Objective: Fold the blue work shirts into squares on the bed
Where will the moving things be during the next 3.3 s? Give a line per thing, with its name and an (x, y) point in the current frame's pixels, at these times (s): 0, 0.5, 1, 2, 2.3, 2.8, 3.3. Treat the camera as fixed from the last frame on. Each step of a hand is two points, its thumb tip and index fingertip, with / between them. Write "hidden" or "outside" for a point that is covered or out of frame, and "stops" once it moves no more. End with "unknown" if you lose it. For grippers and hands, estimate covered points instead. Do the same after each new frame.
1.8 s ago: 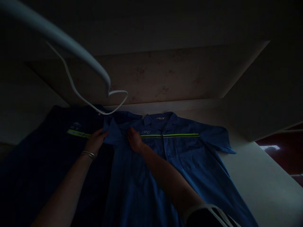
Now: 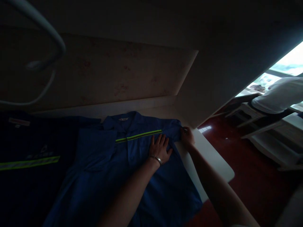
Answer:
right hand: (181, 129)/(182, 129) (175, 124)/(177, 128) unknown

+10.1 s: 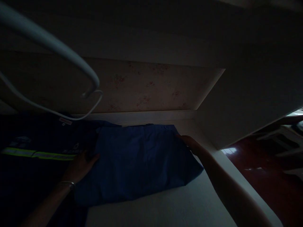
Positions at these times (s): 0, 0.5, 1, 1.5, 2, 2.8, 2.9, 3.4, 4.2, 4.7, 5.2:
lighter blue work shirt: (140, 161) (149, 158) (172, 145) (174, 147) (175, 146) (177, 146) (177, 146) (177, 146) (177, 146) (177, 146) hidden
navy work shirt with chest logos: (33, 177) (33, 177) (33, 177) (33, 177) (33, 177) (33, 177) (33, 177) (10, 214) outside outside outside
right hand: (176, 136)/(177, 139) (176, 132)/(177, 133) (196, 121)/(199, 117) (185, 125)/(186, 120) (186, 122)/(188, 120) (171, 149)/(173, 143) (168, 150)/(170, 143) (103, 147)/(106, 141) (79, 145)/(80, 145) outside/(157, 211) (189, 139)/(189, 136)

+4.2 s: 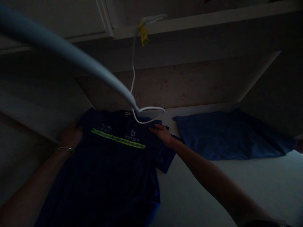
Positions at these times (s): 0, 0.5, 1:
navy work shirt with chest logos: (111, 170) (158, 223) (188, 201)
left hand: (82, 125)/(81, 126) (93, 141)/(91, 140) (113, 137)/(111, 137)
right hand: (148, 129)/(146, 130) (263, 188)/(233, 170) (249, 121)/(247, 119)

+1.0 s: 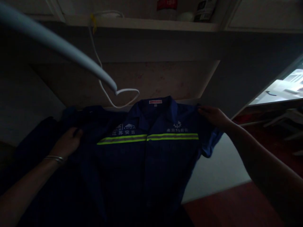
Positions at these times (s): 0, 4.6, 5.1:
navy work shirt with chest logos: (147, 170) (155, 163) (154, 158)
right hand: (196, 108)/(196, 108) (208, 192)/(207, 186) unknown

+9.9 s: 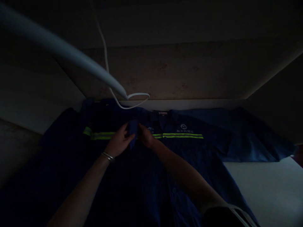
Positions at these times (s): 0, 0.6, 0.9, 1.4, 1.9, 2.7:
navy work shirt with chest logos: (168, 173) (167, 171) (171, 171) (172, 168) (173, 167) (171, 169)
left hand: (136, 135)/(133, 124) (150, 138)/(146, 129) (151, 136)/(147, 128) (214, 129)/(213, 125) (201, 128)/(203, 126) (189, 135)/(186, 131)
right hand: (139, 124)/(134, 125) (163, 141)/(163, 136) (216, 135)/(217, 133) (226, 133)/(225, 135) (223, 128)/(225, 127) (195, 141)/(191, 133)

